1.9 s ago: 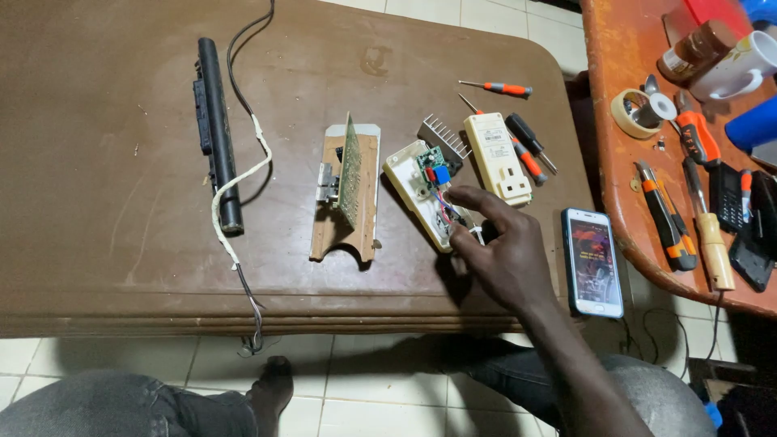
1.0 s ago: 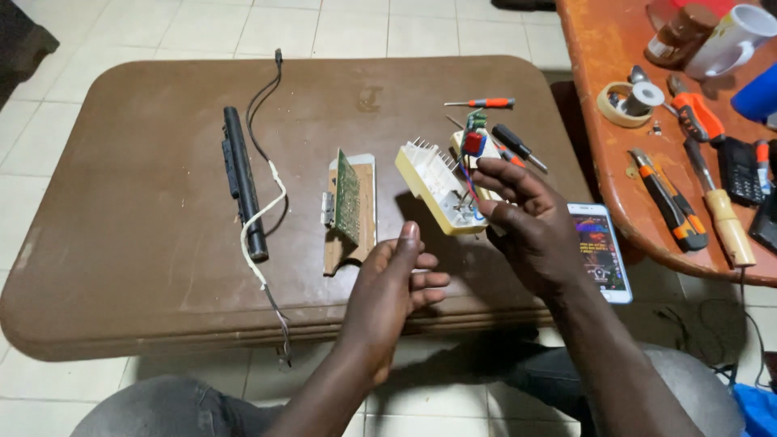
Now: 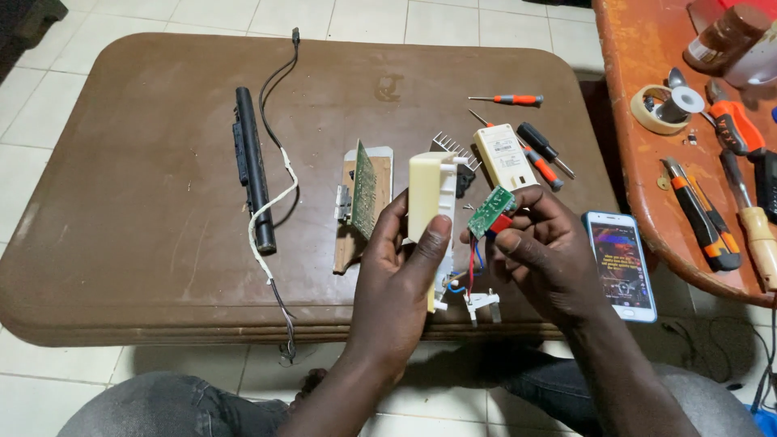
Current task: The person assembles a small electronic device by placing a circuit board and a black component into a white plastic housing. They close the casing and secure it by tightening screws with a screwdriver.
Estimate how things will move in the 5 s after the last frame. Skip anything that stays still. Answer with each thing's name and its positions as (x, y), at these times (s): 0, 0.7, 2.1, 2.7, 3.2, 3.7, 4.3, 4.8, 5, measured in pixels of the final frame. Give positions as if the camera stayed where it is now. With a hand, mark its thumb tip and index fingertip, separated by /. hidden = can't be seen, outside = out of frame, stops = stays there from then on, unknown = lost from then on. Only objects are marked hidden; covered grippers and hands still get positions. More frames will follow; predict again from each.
white plastic housing with wired plug pins: (432, 225) (445, 231) (424, 246) (424, 248) (428, 251) (424, 249) (422, 245) (427, 247) (421, 249)
small green circuit board with blue relay: (492, 212) (475, 210) (429, 217) (425, 214) (423, 217) (432, 218) (434, 217) (424, 221) (423, 221)
left hand: (442, 222)/(434, 186) (459, 232)/(450, 188) (420, 217)/(435, 222) (430, 224)/(436, 227) (425, 229)/(431, 239) (392, 211)/(408, 203) (395, 214)/(424, 204) (394, 218)/(421, 204) (387, 213)/(418, 202)
right hand: (500, 237)/(513, 217) (494, 224)/(488, 210) (434, 243)/(440, 214) (443, 235)/(442, 212) (441, 237)/(441, 214) (438, 244)/(440, 214) (442, 241)/(443, 212) (434, 244)/(433, 217) (430, 245)/(430, 218)

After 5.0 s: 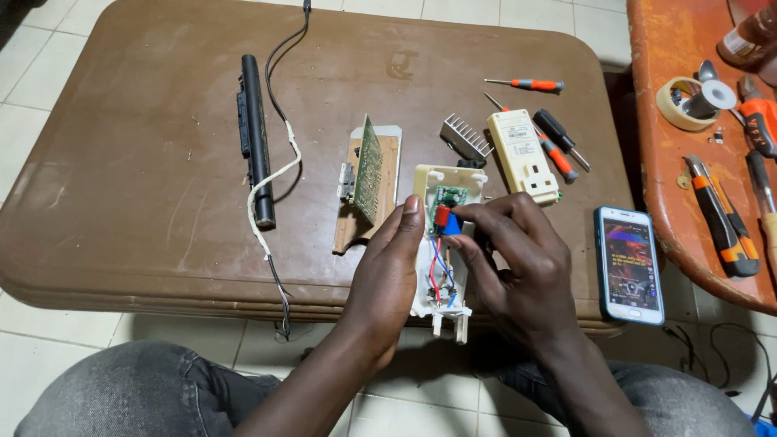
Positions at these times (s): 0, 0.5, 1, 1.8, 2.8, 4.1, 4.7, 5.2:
white plastic housing with wired plug pins: (444, 239) (435, 246) (434, 250) (433, 247) (452, 250) (460, 250) (453, 256) (456, 257)
small green circuit board with blue relay: (449, 210) (438, 213) (433, 218) (431, 216) (448, 217) (460, 216) (453, 221) (456, 223)
left hand: (412, 199)/(442, 189) (432, 215)/(429, 232) (423, 221)/(421, 239) (421, 216)/(416, 244) (453, 225)/(456, 230) (459, 223)/(462, 253) (451, 226)/(461, 239) (455, 227)/(473, 230)
right hand: (455, 236)/(457, 207) (445, 242)/(449, 214) (441, 246)/(439, 217) (441, 243)/(438, 216) (486, 224)/(496, 173) (475, 220)/(483, 181) (470, 223)/(471, 186) (472, 225)/(474, 188)

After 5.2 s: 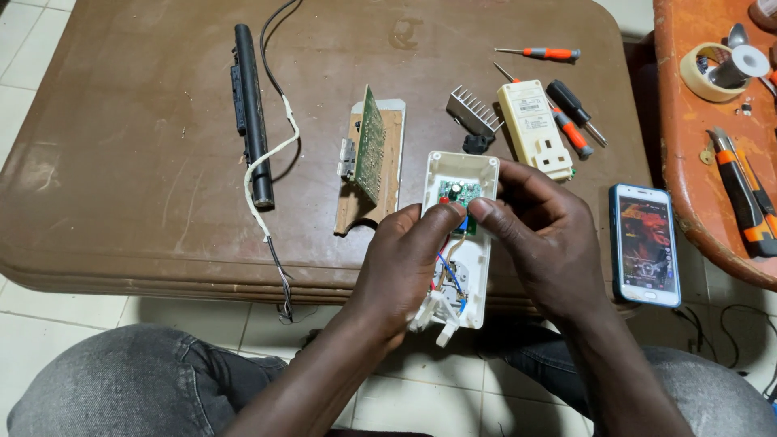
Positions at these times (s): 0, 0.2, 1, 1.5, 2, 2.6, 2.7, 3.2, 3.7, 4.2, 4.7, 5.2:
white plastic housing with wired plug pins: (459, 239) (462, 237) (460, 227) (380, 162) (394, 156) (386, 157) (375, 145) (362, 124) (384, 125) (398, 130) (408, 118) (412, 115)
small green circuit board with blue relay: (459, 203) (460, 201) (459, 193) (366, 134) (388, 136) (373, 133) (362, 122) (347, 102) (367, 102) (382, 109) (391, 94) (403, 96)
small black plastic component: (477, 143) (477, 143) (477, 143) (477, 143) (477, 143) (477, 143) (477, 143) (494, 138) (478, 165) (496, 153) (538, 155) (508, 176)
left hand: (458, 207)/(477, 210) (461, 206)/(478, 202) (460, 206)/(467, 198) (378, 151)/(369, 154) (426, 170)/(385, 160) (423, 167)/(379, 152) (413, 157)/(366, 130) (398, 133)/(359, 113) (420, 133)/(383, 115) (433, 141)/(399, 129) (414, 177)/(401, 125) (440, 165)/(412, 118)
right hand: (476, 205)/(478, 166) (477, 204)/(481, 164) (489, 195)/(484, 164) (455, 252)/(443, 207) (451, 226)/(473, 197) (464, 239)/(465, 212) (521, 190)/(501, 192) (505, 171)/(501, 137) (495, 172)/(499, 139) (485, 164)/(498, 144) (563, 175)/(544, 114) (518, 202)/(511, 149)

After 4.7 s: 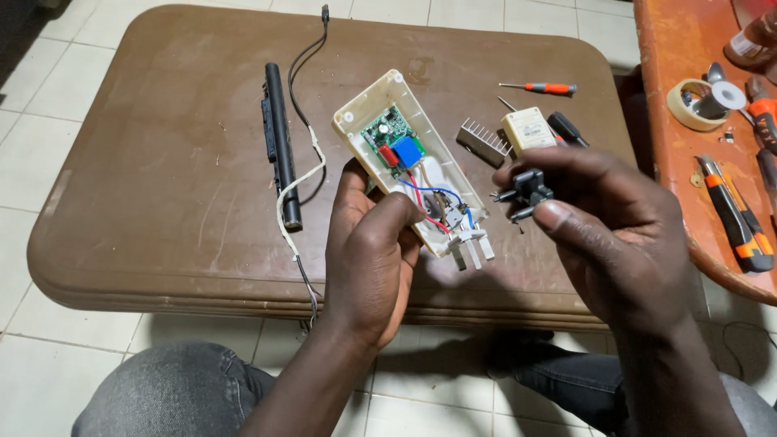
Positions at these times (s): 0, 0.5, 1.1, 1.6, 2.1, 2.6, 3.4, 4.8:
white plastic housing with wired plug pins: (409, 160) (413, 158) (406, 160) (417, 167) (420, 172) (419, 173) (401, 188) (396, 187)
small green circuit board with blue relay: (393, 140) (405, 142) (399, 143) (410, 148) (411, 149) (415, 154) (392, 178) (393, 179)
small black plastic component: (524, 194) (499, 212) (505, 212) (495, 210) (490, 225) (495, 217) (504, 205) (454, 220)
left hand: (415, 212)/(402, 165) (438, 203)/(413, 160) (438, 196)/(407, 151) (439, 195)/(419, 165) (437, 192)/(421, 173) (445, 204)/(417, 159) (437, 203)/(396, 140) (433, 205)/(427, 162)
right hand: (546, 212)/(528, 158) (509, 236)/(500, 189) (534, 226)/(500, 183) (512, 234)/(502, 175) (500, 264)/(493, 206) (493, 253)/(520, 211) (504, 228)/(510, 172) (453, 244)/(463, 204)

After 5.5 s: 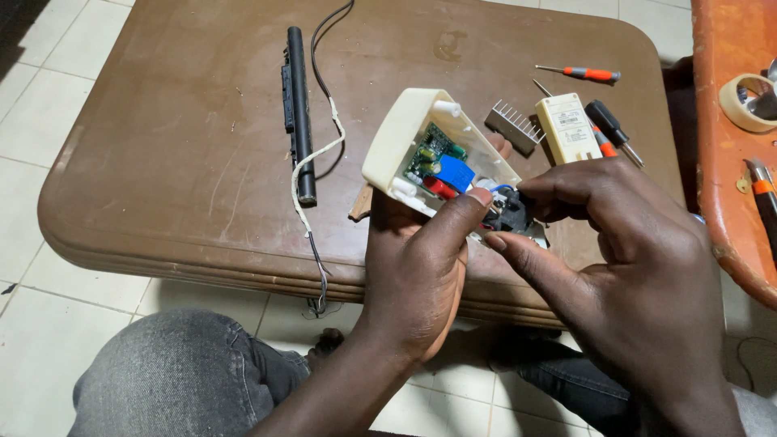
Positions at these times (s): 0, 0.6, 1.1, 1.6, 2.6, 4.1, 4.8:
white plastic housing with wired plug pins: (444, 169) (445, 171) (426, 166) (420, 155) (446, 143) (465, 142) (432, 130)
small green circuit board with blue relay: (439, 164) (441, 166) (408, 157) (414, 150) (443, 123) (457, 116) (427, 111)
small black plastic component: (507, 211) (513, 210) (485, 199) (485, 196) (501, 208) hidden hidden
cream casing cover with label: (571, 132) (571, 132) (571, 132) (571, 132) (571, 132) (590, 146) (601, 104)
left hand: (484, 192)/(456, 125) (489, 195)/(493, 146) (459, 181)/(434, 126) (463, 176)/(432, 112) (494, 189)/(476, 145) (502, 193)/(469, 126) (481, 186)/(432, 128)
right hand: (493, 238)/(528, 199) (499, 231)/(529, 182) (482, 252)/(512, 152) (518, 214)/(526, 197) (533, 227)/(536, 180) (579, 193)/(615, 162) (579, 223)/(570, 152)

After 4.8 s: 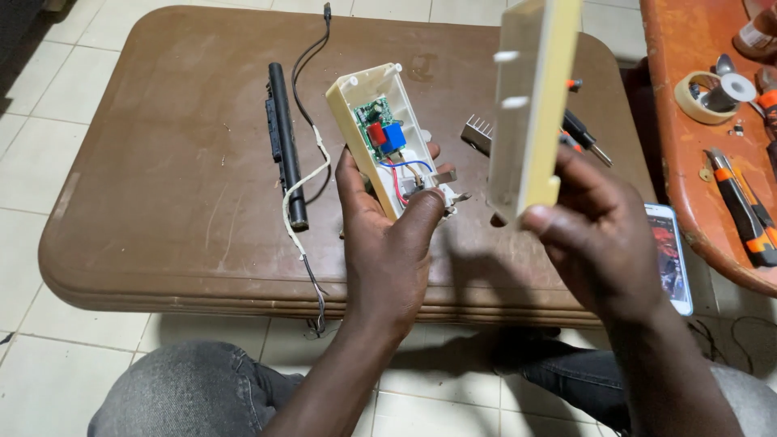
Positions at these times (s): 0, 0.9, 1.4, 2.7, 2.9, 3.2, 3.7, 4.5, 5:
white plastic housing with wired plug pins: (387, 143) (386, 134) (388, 129) (390, 177) (400, 178) (434, 206) (398, 243) (516, 252) (484, 279)
small green circuit board with blue relay: (380, 126) (392, 108) (393, 104) hidden hidden hidden hidden hidden hidden
cream casing cover with label: (534, 107) (459, 125) (453, 129) (430, 173) (441, 181) (469, 203) (408, 236) (521, 247) (488, 276)
left hand: (435, 191)/(389, 142) (460, 195)/(396, 117) (457, 195)/(412, 117) (461, 203)/(430, 166) (439, 191)/(441, 161) (460, 203)/(470, 181) (368, 161)/(386, 165) (517, 270)/(491, 273) (493, 219)/(496, 252)
right hand: (528, 217)/(518, 152) (473, 237)/(504, 153) (470, 245)/(500, 157) (445, 283)/(462, 190) (530, 199)/(504, 171) (494, 220)/(465, 206) (437, 236)/(442, 250) (571, 202)/(547, 187) (520, 211)/(494, 239)

